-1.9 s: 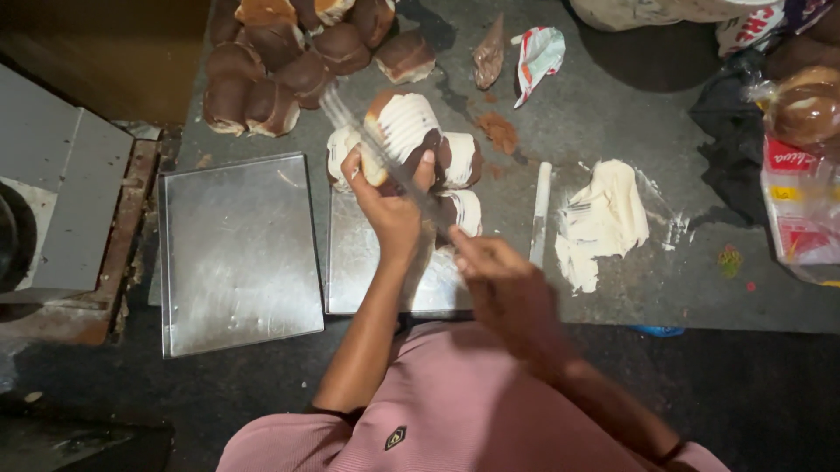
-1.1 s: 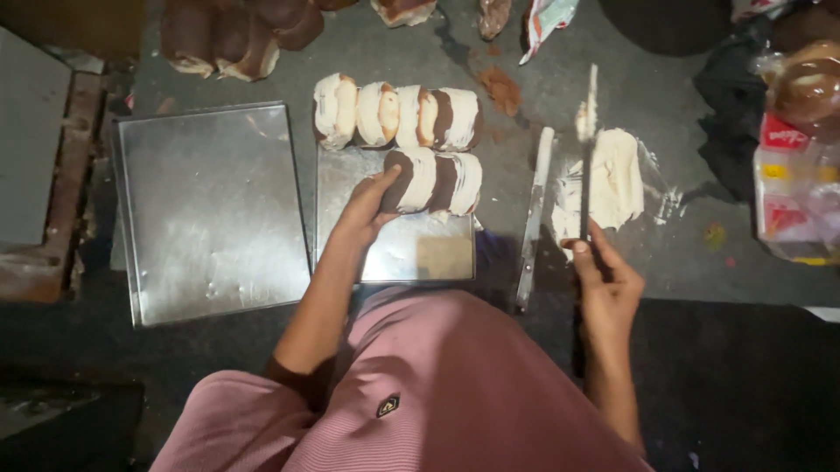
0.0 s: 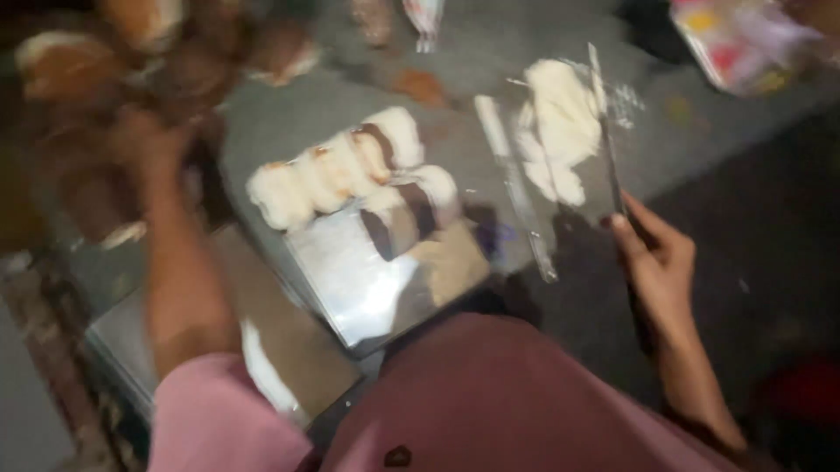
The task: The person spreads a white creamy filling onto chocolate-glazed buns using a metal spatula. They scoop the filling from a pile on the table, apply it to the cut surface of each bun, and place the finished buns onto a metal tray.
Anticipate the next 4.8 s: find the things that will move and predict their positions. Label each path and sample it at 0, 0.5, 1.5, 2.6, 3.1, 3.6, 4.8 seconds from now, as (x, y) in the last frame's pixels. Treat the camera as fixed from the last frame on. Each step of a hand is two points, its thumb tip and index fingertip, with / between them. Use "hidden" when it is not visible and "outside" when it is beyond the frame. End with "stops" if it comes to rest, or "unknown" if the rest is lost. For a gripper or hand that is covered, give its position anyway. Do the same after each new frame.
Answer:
long black-handled spreading knife: (614, 177) (597, 172) (453, 144) (491, 156) (479, 135) (454, 156) (423, 169)
chocolate-glazed bun: (197, 127) (209, 127) (382, 178) (326, 122) (399, 132) (363, 167) (352, 188)
left hand: (209, 116)/(138, 104) (235, 129)/(153, 111) (365, 195)/(347, 156) (333, 138)/(293, 116) (441, 145)/(334, 143) (401, 158)/(303, 186) (391, 175)/(314, 187)
right hand: (617, 225)/(622, 201) (616, 218)/(617, 197) (523, 210)/(499, 173) (535, 208)/(515, 198) (537, 190)/(503, 155) (512, 198)/(481, 175) (499, 222)/(480, 191)

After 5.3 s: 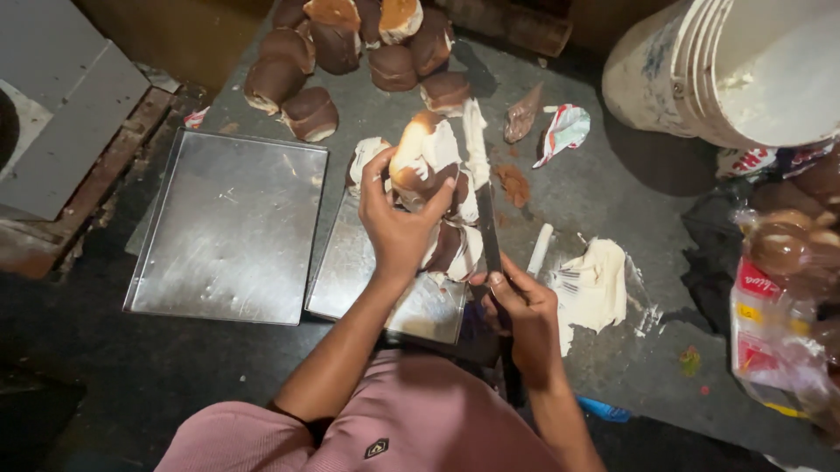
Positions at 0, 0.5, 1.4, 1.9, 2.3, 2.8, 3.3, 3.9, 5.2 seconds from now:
long black-handled spreading knife: (487, 216) (478, 255) (582, 275) (572, 276) (561, 262) (544, 267) (580, 309) (604, 340) (569, 261)
chocolate-glazed bun: (424, 157) (417, 168) (383, 236) stops
chocolate-glazed bun: (310, 114) (310, 114) (310, 114) (310, 114) (312, 114) (334, 124) (297, 82) (443, 215) (535, 185)
left hand: (448, 182)/(400, 151) (435, 199)/(396, 151) (363, 221)/(380, 222) (346, 211)/(353, 198) (310, 106)/(282, 97) (346, 115)/(317, 111) (280, 75)/(288, 66) (435, 203)/(436, 194) (505, 168)/(533, 165)
right hand: (494, 276)/(482, 256) (496, 314)/(479, 296) (575, 323)/(575, 291) (563, 316)/(568, 289) (549, 304)/(555, 280) (534, 307)/(539, 285) (564, 344)/(574, 320) (603, 391)/(615, 375) (557, 340)/(575, 319)

